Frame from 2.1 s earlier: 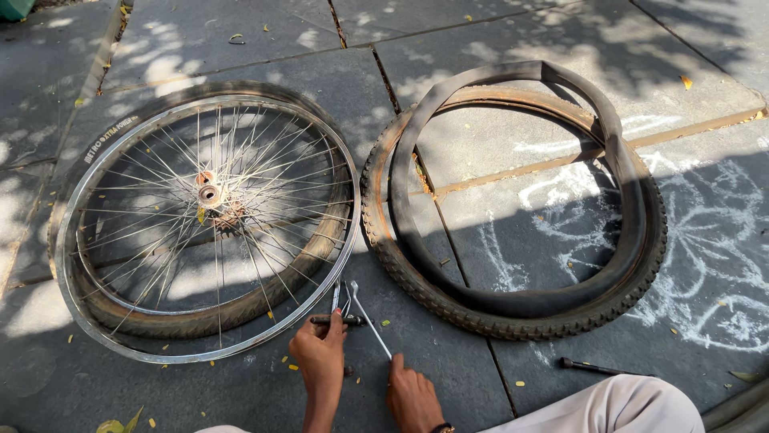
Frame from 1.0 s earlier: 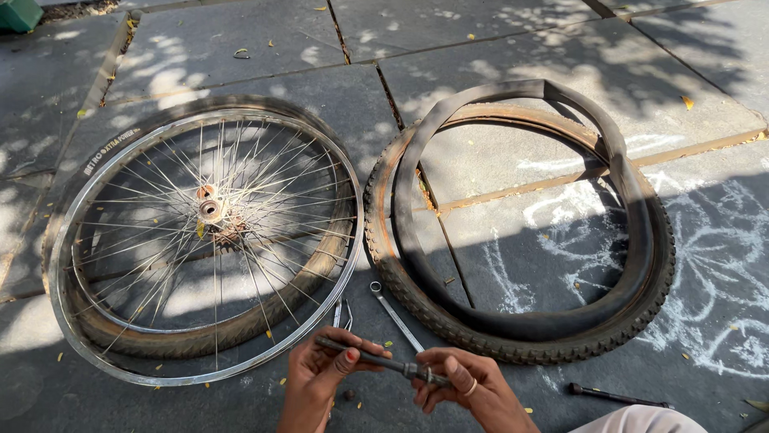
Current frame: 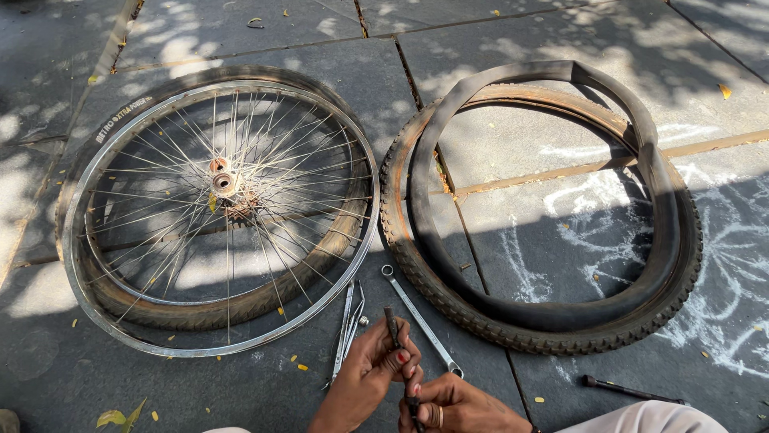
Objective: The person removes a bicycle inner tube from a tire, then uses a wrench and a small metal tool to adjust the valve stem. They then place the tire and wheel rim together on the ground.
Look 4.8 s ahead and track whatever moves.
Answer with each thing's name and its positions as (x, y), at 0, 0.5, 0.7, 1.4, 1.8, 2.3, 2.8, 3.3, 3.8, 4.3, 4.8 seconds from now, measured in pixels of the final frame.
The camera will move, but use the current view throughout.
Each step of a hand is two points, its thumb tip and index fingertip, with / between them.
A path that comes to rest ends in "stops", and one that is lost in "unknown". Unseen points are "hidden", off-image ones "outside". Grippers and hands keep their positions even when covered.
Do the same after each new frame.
black threaded axle rod: (402, 367) (424, 371) (429, 390) (419, 379) (378, 337) (297, 257) (335, 278) (363, 282) (364, 279) (368, 284) (371, 285)
shiny silver ring wrench: (422, 321) (422, 321) (422, 321) (422, 321) (422, 321) (414, 310) (406, 304) (414, 300) (406, 312) (396, 324) (393, 323)
left hand: (413, 344)/(406, 346) (421, 384)/(409, 336) (421, 401)/(402, 388) (404, 392)/(391, 384) (372, 347)/(362, 355) (298, 267)/(311, 270) (345, 273)/(354, 288) (368, 282)/(365, 302) (363, 287)/(358, 285) (365, 305)/(358, 292) (364, 301)/(357, 305)
right hand: (420, 406)/(416, 428) (434, 392)/(440, 392) (455, 401)/(446, 393) (431, 391)/(429, 375) (432, 357)/(448, 318) (411, 336)/(419, 313) (418, 317)/(417, 301) (434, 310)/(428, 294) (420, 317)/(415, 304) (417, 321)/(406, 316) (412, 327)/(405, 326)

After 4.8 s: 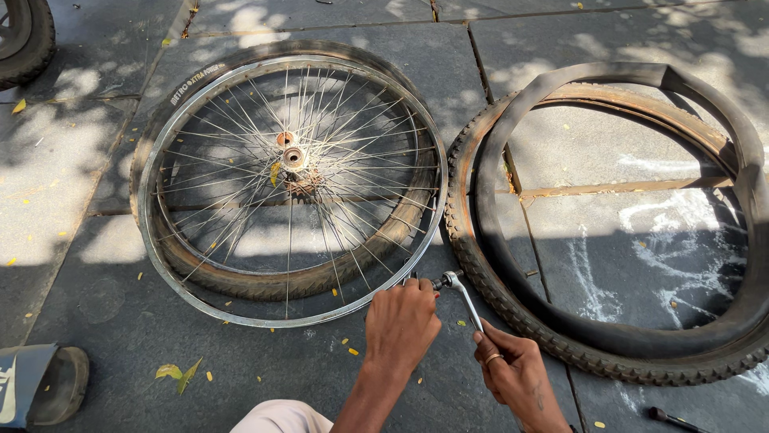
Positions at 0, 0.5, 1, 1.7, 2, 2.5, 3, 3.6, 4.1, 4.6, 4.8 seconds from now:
black threaded axle rod: (435, 285) (428, 289) (368, 269) (443, 288) (453, 301) (449, 310) (448, 312) (453, 305) (419, 284) (392, 286) (389, 282)
shiny silver ring wrench: (483, 334) (477, 335) (513, 328) (557, 334) (553, 339) (532, 349) (537, 348) (512, 343) (522, 339) (528, 349) (527, 341)
left hand: (427, 301)/(419, 303) (419, 300)/(412, 306) (374, 267)/(366, 285) (448, 296)/(441, 309) (451, 308)/(446, 295) (447, 314)/(455, 308) (441, 315)/(441, 333) (446, 302)/(438, 325) (418, 286)/(410, 298) (390, 294)/(381, 295) (387, 287)/(380, 286)
right hand: (477, 335)/(466, 332) (470, 344)/(469, 325) (505, 319)/(488, 301) (539, 345)/(518, 373) (543, 340)/(532, 387) (514, 351)/(530, 402) (506, 350)/(523, 399) (507, 344)/(524, 391) (505, 322)/(504, 357) (492, 356)/(500, 339) (445, 358)/(430, 330)

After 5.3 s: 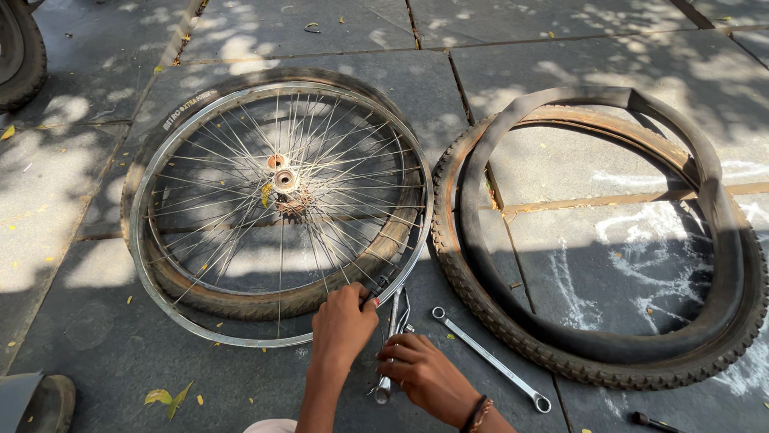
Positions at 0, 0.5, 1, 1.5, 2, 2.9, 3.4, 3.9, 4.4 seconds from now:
black threaded axle rod: (370, 295) (384, 290) (414, 290) (472, 321) (462, 328) (458, 317) (457, 316) (458, 322) (463, 325)
dull steel ring wrench: (390, 337) (543, 313) (554, 330) (550, 317) (527, 329) (509, 347) (508, 349) (502, 337) (498, 345)
left hand: (371, 301)/(366, 303) (389, 296)/(387, 298) (418, 298)/(416, 297) (468, 330)/(473, 323) (464, 338)/(468, 325) (455, 324)/(458, 309) (445, 328)/(452, 309) (444, 346)/(450, 316) (450, 344)/(450, 321)
right hand: (401, 378)/(383, 371) (600, 304)/(588, 292) (595, 312)/(582, 301) (523, 328)/(527, 303) (506, 332)/(496, 321) (496, 322)/(481, 340) (491, 323)/(478, 343) (481, 334)/(469, 331) (479, 347)/(479, 348)

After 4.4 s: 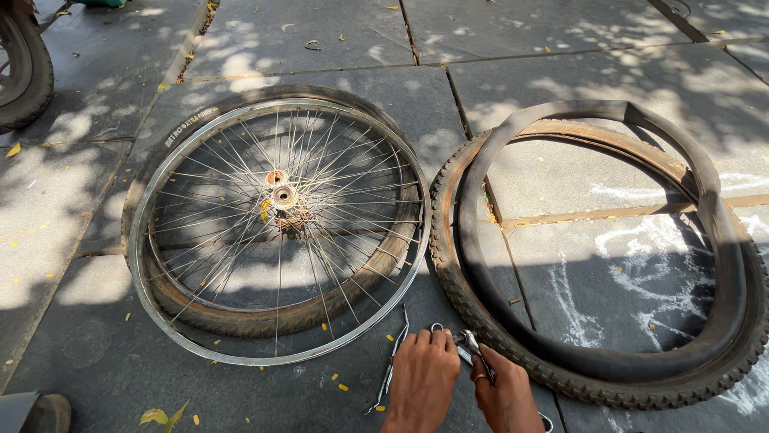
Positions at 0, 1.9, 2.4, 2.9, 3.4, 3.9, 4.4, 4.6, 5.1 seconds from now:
black threaded axle rod: (457, 338) (458, 353) (452, 347) (446, 348) (448, 350) (444, 351) (446, 355) (447, 359) (485, 374)
dull steel ring wrench: (483, 361) hidden (494, 369) (494, 375) (492, 375) (482, 373) (481, 375) (484, 376) (526, 361)
left hand: (444, 358)/(444, 334) (460, 365)/(440, 351) (448, 358)/(437, 354) (439, 362)/(443, 341) (436, 370)/(437, 349) (438, 360)/(425, 372) (438, 364)/(433, 376) (441, 370)/(440, 377) (481, 384)/(474, 409)

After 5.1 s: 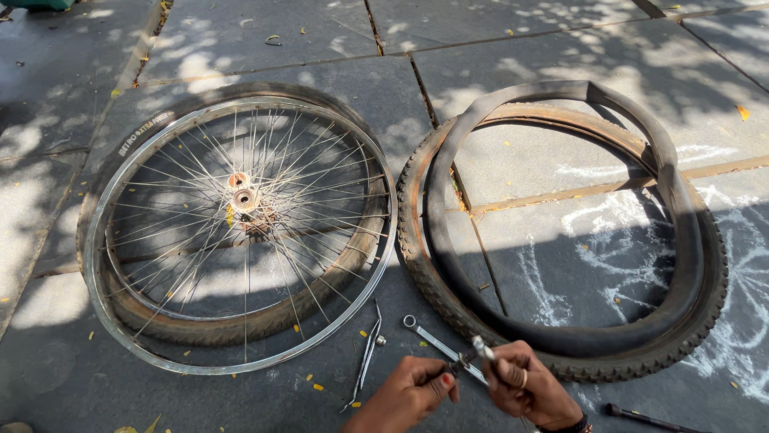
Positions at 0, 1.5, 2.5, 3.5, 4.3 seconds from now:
black threaded axle rod: (449, 369) (432, 359) stops
dull steel ring wrench: (487, 354) hidden (449, 365) stops
black rubber inner tube: (564, 216) (580, 218) (599, 242) (590, 229) (594, 237)
right hand: (519, 353)/(505, 374) (496, 338)/(506, 320) (499, 377)/(519, 328) (530, 341)/(535, 327) (521, 365)/(531, 343)

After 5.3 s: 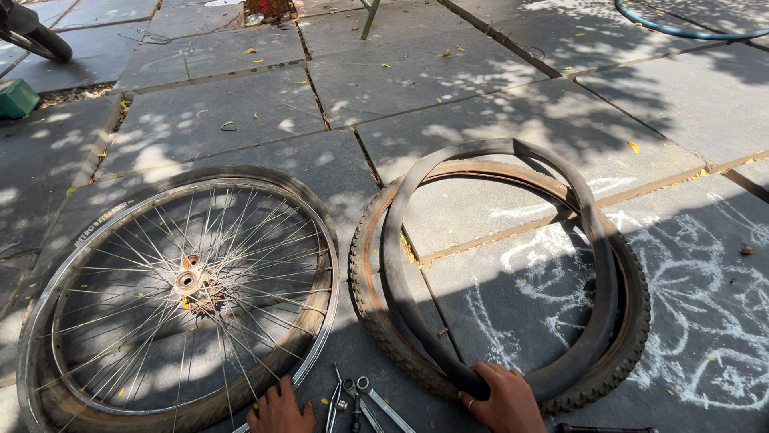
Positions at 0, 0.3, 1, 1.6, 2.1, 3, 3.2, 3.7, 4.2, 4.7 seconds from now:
black rubber inner tube: (499, 269) (498, 270) (563, 211) (563, 384) stops
knobby brown bicycle tire: (500, 289) (500, 289) (500, 289) (500, 289) (500, 289) (420, 262) (428, 254) (429, 254) (427, 258) (434, 262)
spoked silver wheel rim: (180, 313) (180, 312) (187, 300) (176, 304) (176, 317) (181, 317) (188, 317) (175, 298) (173, 300) (178, 304)
left hand: (307, 410)/(284, 379) (308, 410)/(284, 380) (306, 401)/(289, 373) (301, 403)/(287, 377) (302, 399)/(288, 393) (295, 374)/(282, 376) (300, 372)/(287, 373) (282, 364)/(270, 368) (292, 365)/(277, 375) (296, 368)/(282, 376)
right hand: (463, 397)/(470, 376) (463, 398)/(470, 377) (651, 223)/(650, 207) (762, 331)/outside (508, 393)/(517, 353) (379, 378)/(398, 364) (370, 353)/(389, 342) (369, 346)/(388, 329) (377, 353)/(394, 332) (376, 355)/(393, 332)

